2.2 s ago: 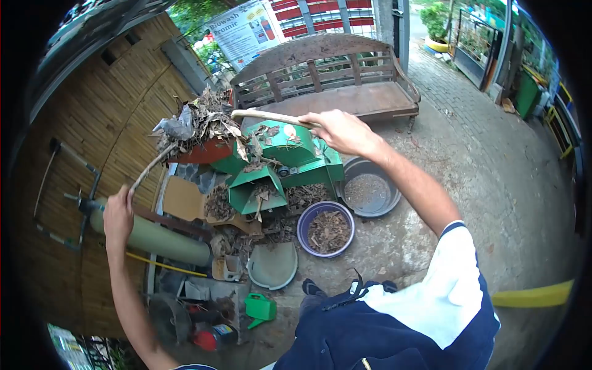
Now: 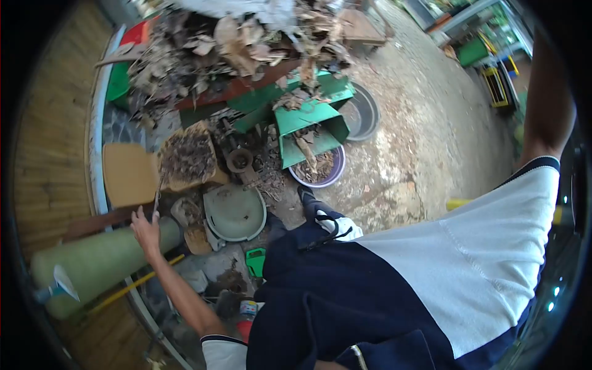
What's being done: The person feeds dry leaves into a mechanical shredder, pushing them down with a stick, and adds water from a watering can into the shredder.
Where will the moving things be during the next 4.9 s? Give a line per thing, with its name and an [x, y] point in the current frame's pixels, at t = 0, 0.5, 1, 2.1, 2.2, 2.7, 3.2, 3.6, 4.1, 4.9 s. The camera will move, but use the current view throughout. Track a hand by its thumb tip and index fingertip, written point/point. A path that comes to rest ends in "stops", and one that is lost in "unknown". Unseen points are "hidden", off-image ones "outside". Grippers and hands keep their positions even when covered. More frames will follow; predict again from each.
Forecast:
thin brown wooden stick: hidden hidden [358, 183] [322, 222] [308, 221] [367, 264] [377, 256] [378, 277] [372, 255] [281, 194]

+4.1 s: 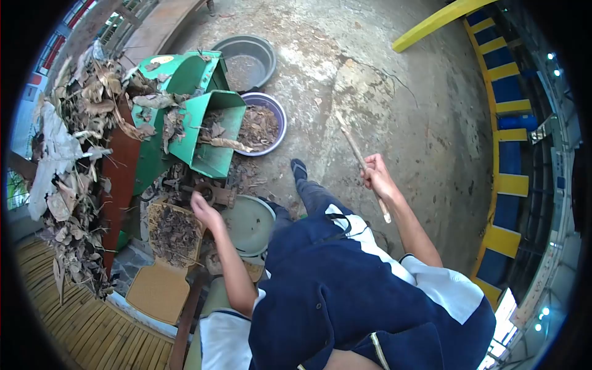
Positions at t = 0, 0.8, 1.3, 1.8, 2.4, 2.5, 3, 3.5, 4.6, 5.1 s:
thin brown wooden stick: [363, 166] [223, 221] [217, 202] [240, 179] [325, 199] [315, 194] [312, 269] hidden [408, 209] [429, 206]
left hand: [196, 196]/[196, 192] [210, 219]/[210, 216] [221, 190]/[229, 205] [245, 169]/[251, 183] [326, 189]/[341, 201] [320, 188]/[336, 199] [304, 253]/[312, 256] [396, 279]/[396, 268] [402, 202]/[403, 206] [424, 207]/[426, 204]
right hand: [362, 170]/[366, 160] [303, 120]/[297, 128] [314, 48]/[311, 51] [330, 31]/[327, 36] outside [325, 5]/[323, 8] [311, 91]/[308, 91] [327, 206]/[313, 208] [332, 105]/[328, 103] [333, 158]/[325, 155]

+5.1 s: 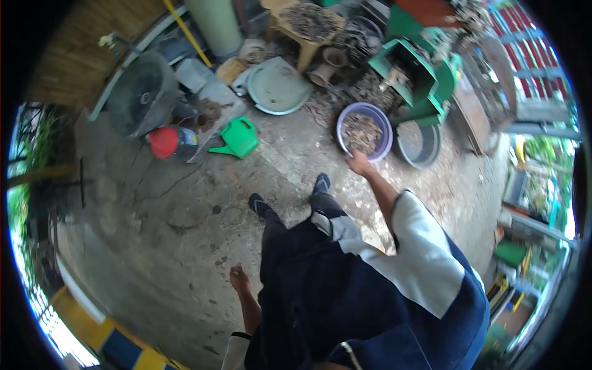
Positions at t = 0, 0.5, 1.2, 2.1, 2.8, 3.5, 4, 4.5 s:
thin brown wooden stick: [238, 271] [201, 210] hidden hidden [58, 74] [74, 45] [77, 52] [79, 70]
green plastic watering can: [240, 138] [240, 138] [238, 136] [250, 92] [111, 76] [120, 74] [115, 69] [108, 74]
cream tap handle: [107, 41] [107, 41] [107, 41] [107, 41] [107, 41] [109, 41] [112, 42] [119, 32]
left hand: [239, 263]/[241, 268] [202, 207]/[201, 201] [216, 234]/[214, 238] [110, 204]/[110, 206] [88, 50]/[91, 36] [96, 44]/[100, 37] [100, 43]/[99, 39] [102, 41]/[102, 43]
right hand: [345, 159]/[348, 154] [286, 167]/[291, 161] [247, 122]/[252, 116] [253, 84]/[255, 92] [82, 97]/[88, 96] [100, 75]/[105, 78] [99, 68]/[104, 69] [101, 67]/[108, 69]

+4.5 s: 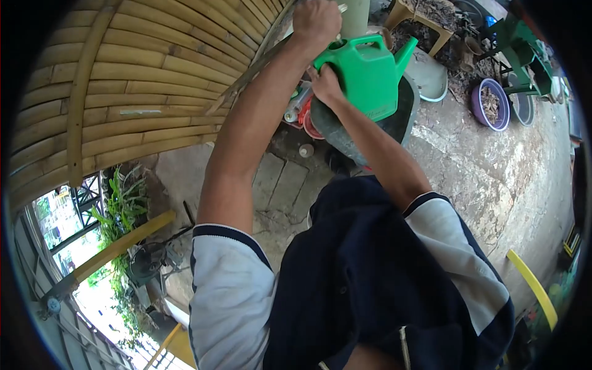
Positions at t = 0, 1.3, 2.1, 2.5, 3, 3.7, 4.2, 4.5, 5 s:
thin brown wooden stick: [254, 70] hidden hidden hidden [231, 60] [229, 62] [227, 64] hidden hidden
cream tap handle: [340, 9] [319, 32] [317, 28] [313, 15] [314, 17] [312, 21] stops
left hand: [336, 15]/[326, 19] [332, 16]/[313, 14] [332, 13]/[311, 14] [329, 22]/[321, 8] [322, 20]/[329, 6] [320, 23]/[329, 11] stops
right hand: [306, 66]/[315, 69] [309, 74]/[316, 77] [307, 76]/[318, 81] [307, 76]/[314, 78] [308, 76]/[313, 77] [308, 80]/[316, 83] stops

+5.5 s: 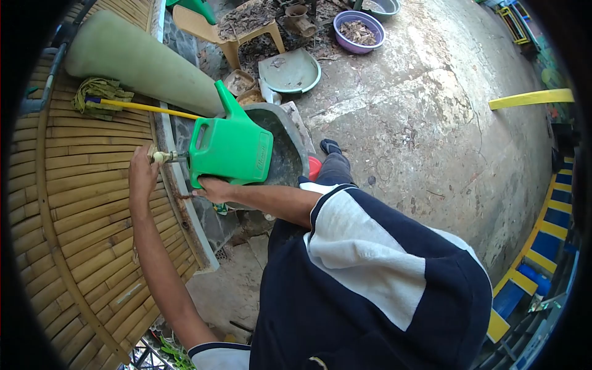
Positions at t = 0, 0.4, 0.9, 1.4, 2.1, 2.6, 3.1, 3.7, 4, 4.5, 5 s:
thin brown wooden stick: hidden [133, 233] [131, 229] [131, 226] [128, 225] [129, 211] [125, 210] [121, 212] [110, 192] [122, 207] [188, 261]
green plastic watering can: [231, 150] [231, 149] [232, 150] [232, 150] [231, 149] [220, 159] [220, 158] [222, 158] [223, 157] [230, 155] [235, 151]
left hand: [155, 161]/[152, 146] [155, 161]/[151, 149] [157, 163]/[153, 153] [157, 165]/[153, 153] [156, 162]/[153, 149] [153, 166]/[149, 157] [152, 163]/[150, 157] [151, 161]/[150, 155] [152, 169]/[153, 162] [166, 189]/[163, 184] [190, 249]/[190, 246]
right hand: [193, 193]/[201, 187] [193, 194]/[200, 186] [193, 194]/[199, 186] [193, 195]/[200, 186] [194, 196]/[198, 189] [193, 199]/[198, 191] [194, 197]/[199, 191] [191, 199]/[199, 193] [193, 199]/[200, 194] [200, 202]/[208, 192] [206, 200]/[215, 192]

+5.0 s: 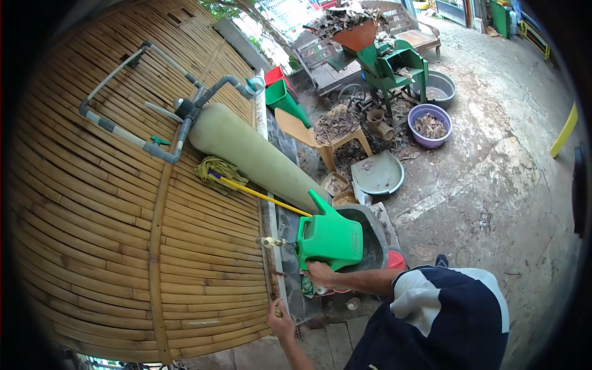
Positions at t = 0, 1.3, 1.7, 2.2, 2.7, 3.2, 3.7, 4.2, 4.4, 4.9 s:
thin brown wooden stick: [277, 309] [293, 275] [294, 275] [304, 270] [346, 240] [381, 211] [410, 184] [396, 142] [396, 103] [374, 77]
green plastic watering can: [330, 240] [325, 243] [332, 242] [338, 242] [370, 260] [466, 209] [525, 159] [508, 106] [490, 89] [442, 65]
left hand: [282, 300]/[281, 299] [285, 237]/[286, 243] [290, 236]/[289, 241] [316, 247]/[312, 249] [462, 192]/[452, 183] [528, 140]/[523, 132] [407, 185]/[408, 194] [402, 143]/[397, 146] [400, 103]/[397, 108] [377, 75]/[377, 79]
right hand: [302, 272]/[310, 268] [299, 271]/[305, 267] [308, 276]/[312, 269] [315, 264]/[325, 273] [377, 238]/[376, 234] [481, 208]/[480, 213] [528, 166]/[530, 176] [512, 111]/[515, 117] [496, 97]/[499, 101] [449, 70]/[452, 75]

